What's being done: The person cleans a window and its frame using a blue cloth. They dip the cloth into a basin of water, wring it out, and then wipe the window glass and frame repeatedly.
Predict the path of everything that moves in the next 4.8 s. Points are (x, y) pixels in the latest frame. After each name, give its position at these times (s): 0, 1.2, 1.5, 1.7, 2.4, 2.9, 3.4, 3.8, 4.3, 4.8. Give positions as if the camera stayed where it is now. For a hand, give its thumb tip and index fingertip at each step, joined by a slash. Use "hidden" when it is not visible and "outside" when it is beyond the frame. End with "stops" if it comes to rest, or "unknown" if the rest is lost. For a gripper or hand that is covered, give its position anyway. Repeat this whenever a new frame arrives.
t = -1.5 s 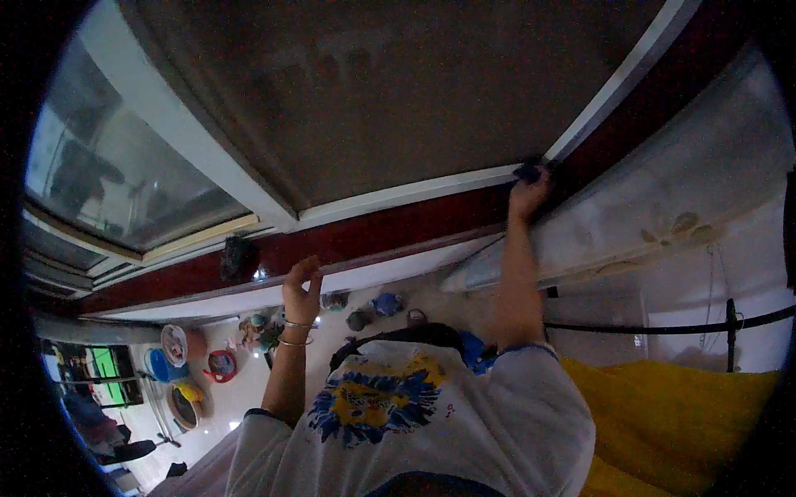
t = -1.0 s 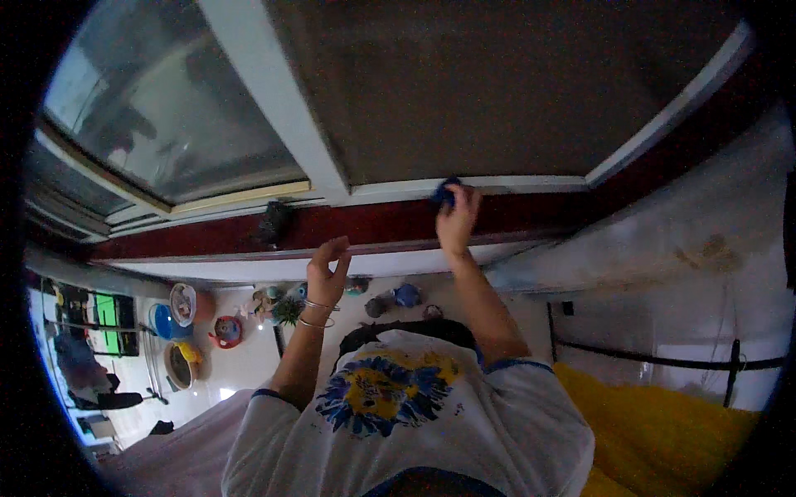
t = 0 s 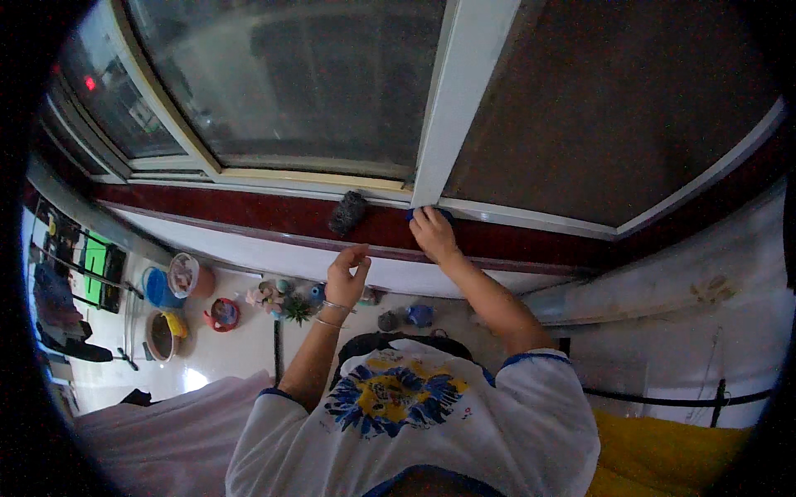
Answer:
blue cloth: (429, 215) (438, 25) (424, 196) (431, 213) (467, 205) (457, 196) (421, 63) (413, 116) (406, 169) (410, 103)
steel wool scrubber: (348, 212) (348, 212) (350, 204) (350, 206) hidden hidden (345, 151) (345, 197) (348, 245) (354, 235)
left hand: (366, 261)/(364, 248) (361, 234)/(358, 219) (356, 218)/(346, 193) (357, 213)/(347, 192) unknown
right hand: (413, 223)/(413, 217) (452, 46)/(447, 30) (428, 215)/(425, 208) (439, 226)/(429, 217) (476, 222)/(467, 206) (467, 216)/(456, 198) (435, 77)/(435, 62) unknown

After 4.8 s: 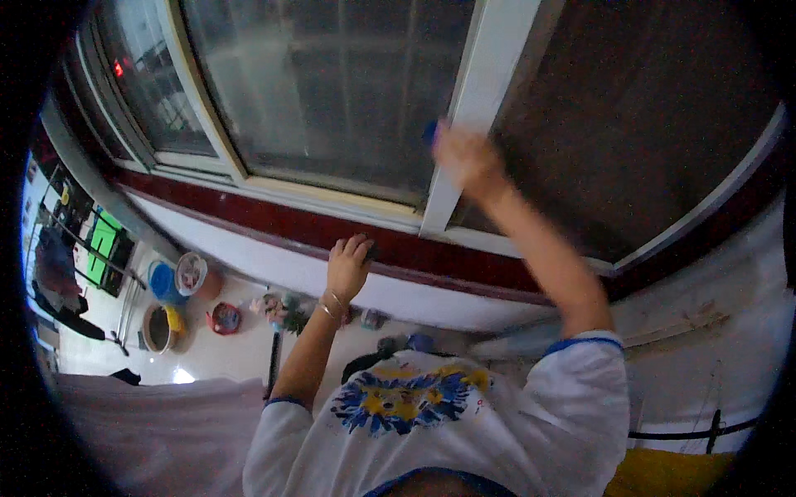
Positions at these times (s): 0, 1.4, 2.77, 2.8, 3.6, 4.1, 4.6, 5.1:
blue cloth: (432, 134) hidden (433, 135) (436, 108) hidden hidden hidden (727, 161)
left hand: (365, 260)/(369, 242) (476, 155)/(472, 109) (406, 146)/(398, 107) (404, 148)/(396, 109) (469, 135)/(450, 95) (445, 132)/(421, 99) (439, 128)/(409, 98) (440, 110)/(422, 79)

